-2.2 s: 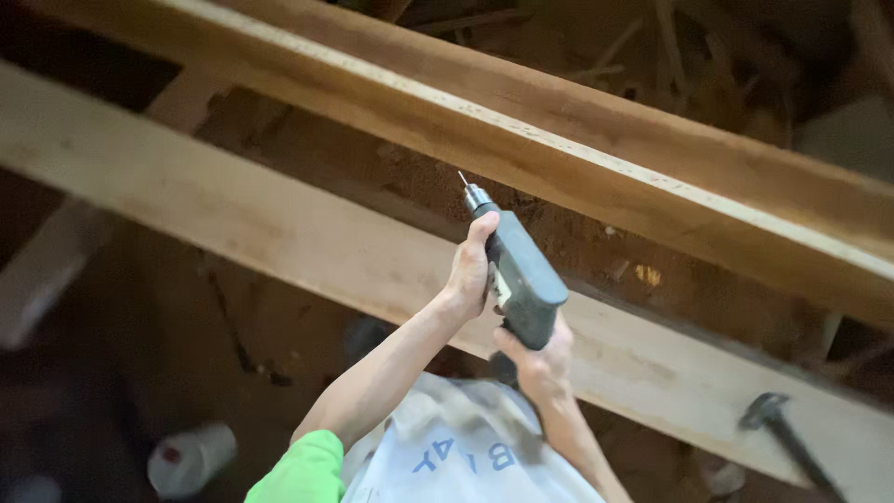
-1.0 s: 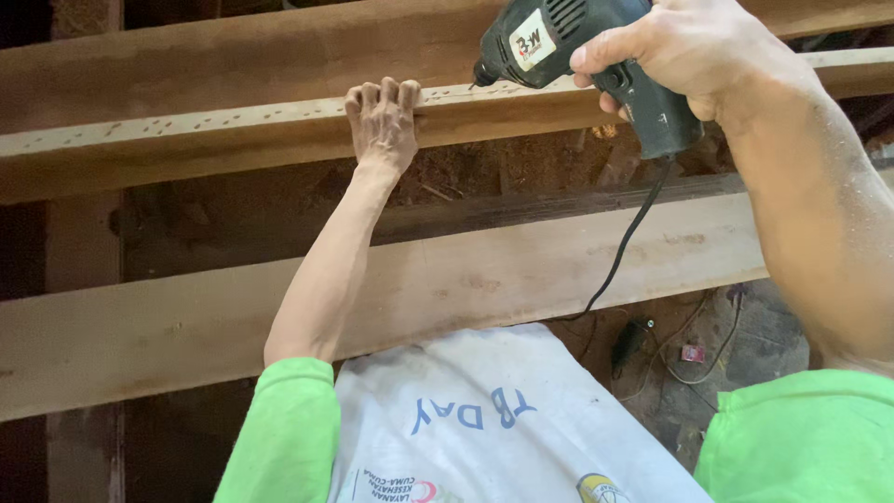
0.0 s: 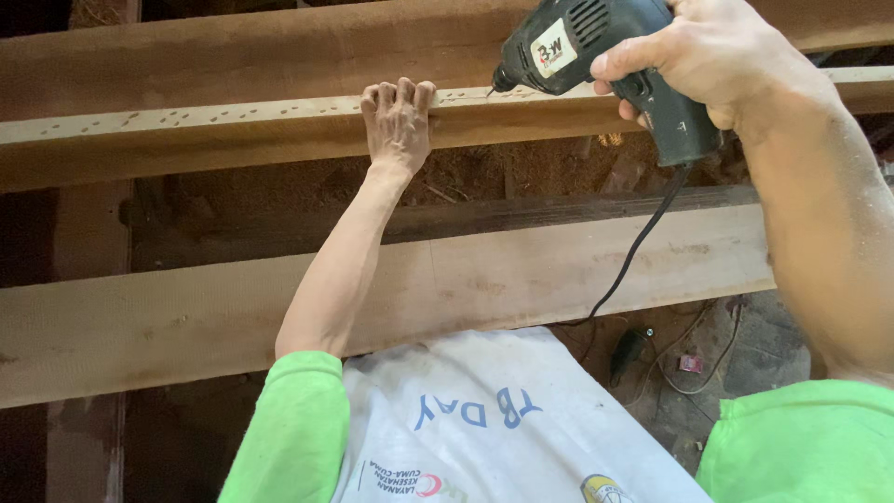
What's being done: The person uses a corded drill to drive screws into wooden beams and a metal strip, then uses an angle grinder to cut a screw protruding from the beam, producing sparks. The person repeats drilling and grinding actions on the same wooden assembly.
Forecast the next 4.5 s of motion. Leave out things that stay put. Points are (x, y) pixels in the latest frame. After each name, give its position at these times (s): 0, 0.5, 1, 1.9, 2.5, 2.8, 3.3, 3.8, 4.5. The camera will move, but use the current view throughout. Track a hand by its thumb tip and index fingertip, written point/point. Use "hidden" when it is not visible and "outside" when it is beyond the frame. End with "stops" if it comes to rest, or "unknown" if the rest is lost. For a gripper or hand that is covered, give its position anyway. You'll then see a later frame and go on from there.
black corded drill: (601, 53) (599, 50) (568, 41) (556, 29) (558, 27) (580, 20) (594, 18) (605, 26) (576, 25)
left hand: (432, 117)/(427, 89) (428, 119)/(428, 90) (439, 121)/(427, 82) (436, 121)/(429, 92) (461, 14)/(474, 14) outside outside outside unknown
right hand: (600, 68)/(603, 55) (592, 69)/(594, 53) (588, 83)/(599, 81) (589, 60)/(595, 52) (600, 64)/(607, 57) (598, 66)/(597, 48) (591, 79)/(588, 42) (581, 65)/(580, 23) (571, 70)/(584, 57)

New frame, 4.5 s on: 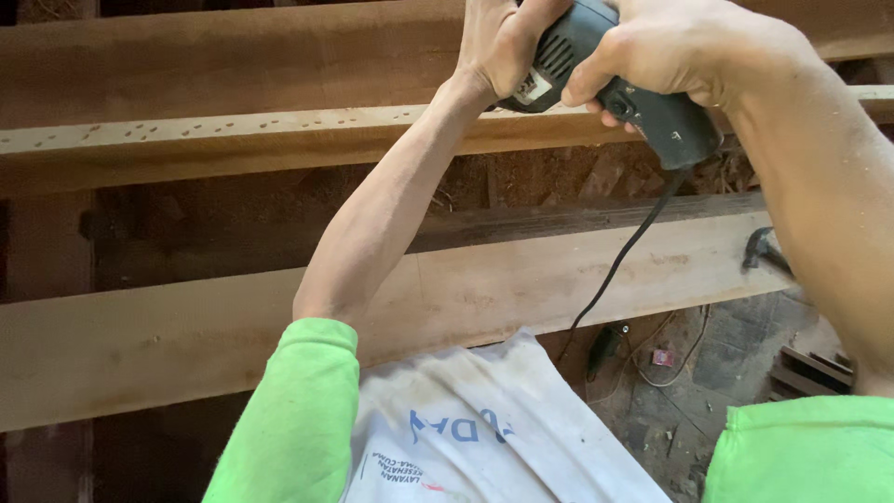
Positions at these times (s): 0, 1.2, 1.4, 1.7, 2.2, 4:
black corded drill: (576, 53) (574, 47) (572, 46) (573, 47) (579, 43) (693, 124)
right hand: (569, 99)/(582, 84) (569, 97)/(577, 73) (568, 98)/(577, 73) (565, 98)/(571, 75) (564, 96)/(564, 65) (638, 202)/(658, 102)

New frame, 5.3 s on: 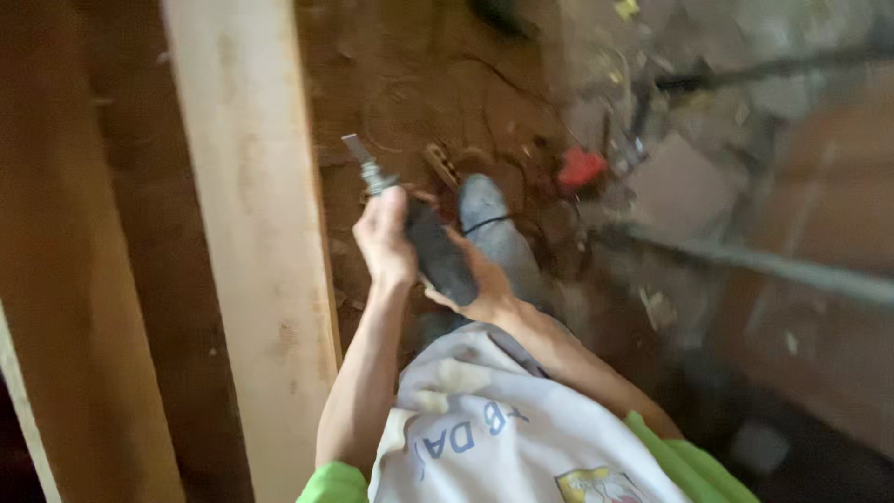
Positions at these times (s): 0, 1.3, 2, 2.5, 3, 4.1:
black corded drill: (430, 245) (499, 65) (442, 176) (340, 368) (337, 352) (292, 394)
teal angle grinder: (496, 17) outside (455, 47) (292, 341) (258, 353) (249, 322)
left hand: (392, 186)/(412, 189) (486, 34)/(492, 54) (373, 154)/(394, 156) (231, 373)/(263, 370) (243, 356)/(274, 359) (376, 375)/(324, 319)
right hand: (429, 295)/(440, 227) (494, 31)/(505, 20) (483, 81)/(445, 71) (334, 313)/(297, 296) (266, 331)/(275, 320) (259, 292)/(255, 274)

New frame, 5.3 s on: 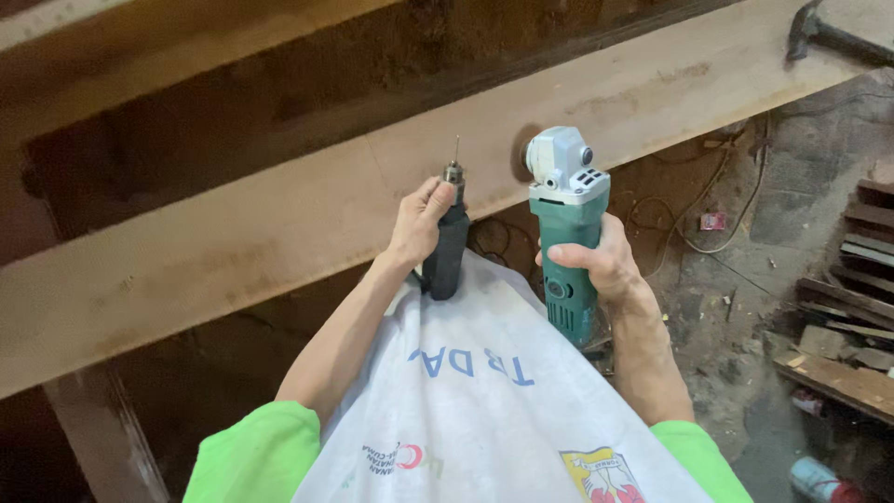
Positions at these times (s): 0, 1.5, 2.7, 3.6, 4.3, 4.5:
teal angle grinder: (567, 235) (520, 227) (544, 200) (532, 208) (509, 200) (509, 200)
left hand: (450, 186)/(461, 198) (436, 185)/(462, 202) (442, 170)/(428, 168) (430, 159)/(454, 166) (443, 169)/(458, 158) (443, 170)/(460, 160)
right hand: (554, 252)/(546, 228) (509, 245)/(508, 218) (533, 209)/(528, 186) (521, 220)/(516, 200) (489, 217)/(495, 188) (489, 217)/(495, 187)

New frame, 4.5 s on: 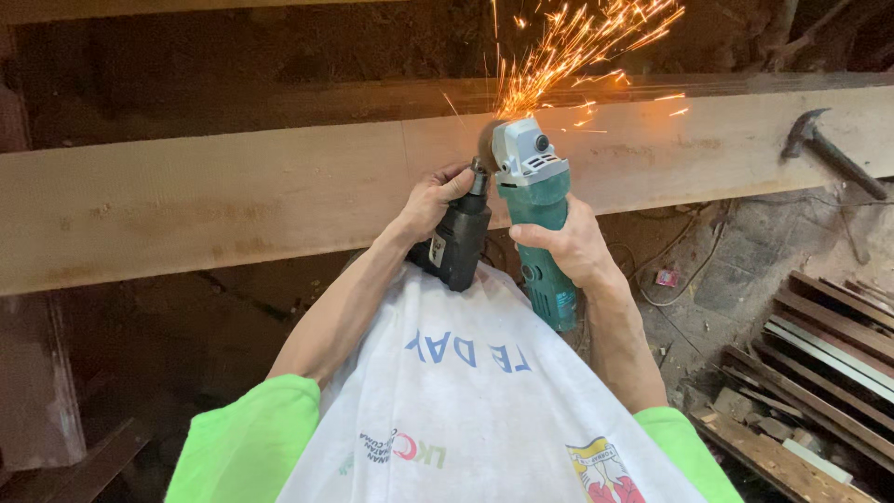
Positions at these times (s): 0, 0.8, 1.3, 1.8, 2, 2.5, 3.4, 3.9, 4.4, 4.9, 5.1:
black corded drill: (461, 238) (462, 236) (463, 236) (463, 235) (464, 236) (464, 236) (464, 233) (463, 235) (460, 232) (482, 222) (482, 222)
teal angle grinder: (536, 221) (556, 226) (538, 219) (537, 218) (553, 225) (545, 221) (540, 212) (543, 214) (542, 214) (629, 209) (627, 215)
left hand: (470, 175)/(485, 169) (481, 184)/(468, 168) (468, 172)/(482, 179) (464, 173)/(481, 177) (478, 178)/(474, 164) (477, 176)/(475, 163) (468, 175)/(472, 171) (476, 183)/(471, 169) (469, 177)/(477, 173) (549, 294)/(561, 229) (533, 283)/(555, 230)
right hand: (515, 233)/(523, 205) (541, 232)/(542, 217) (522, 231)/(524, 205) (524, 229)/(526, 202) (541, 230)/(537, 213) (538, 229)/(533, 207) (530, 224)/(528, 203) (532, 221)/(531, 198) (533, 216)/(533, 197) (649, 211)/(625, 172) (645, 216)/(625, 180)

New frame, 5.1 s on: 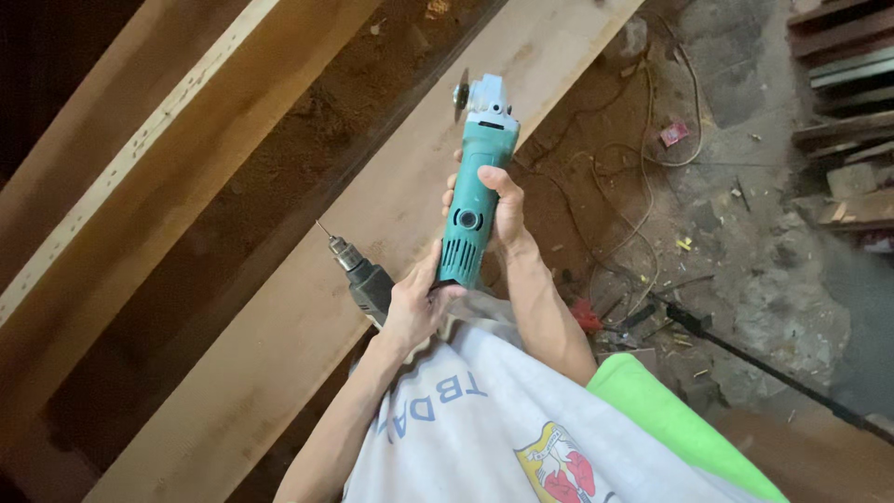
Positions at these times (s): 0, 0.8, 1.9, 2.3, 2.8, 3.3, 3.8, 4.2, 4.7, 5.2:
black corded drill: (369, 286) (344, 279) (553, 233) (532, 220) (531, 246) (553, 279) (351, 382) (319, 407) (340, 398) (390, 394)
teal angle grinder: (478, 182) (444, 200) (578, 220) (543, 215) (544, 225) stops
left hand: (462, 290)/(437, 241) (409, 302)/(375, 273) (572, 230)/(546, 219) (551, 220)/(521, 202) (543, 233)/(530, 232) (561, 249)/(539, 246) (262, 345)/(303, 337) (239, 385)/(272, 376) (271, 374)/(302, 359) (341, 374)/(374, 357)
right hand: (485, 173)/(460, 155) (454, 189)/(436, 173) (564, 237)/(587, 224) (539, 229)/(544, 211) (544, 237)/(544, 223) (549, 321)/(550, 280) (383, 430)/(375, 375) (340, 440)/(336, 404) (353, 423)/(358, 393) (399, 408)/(407, 384)

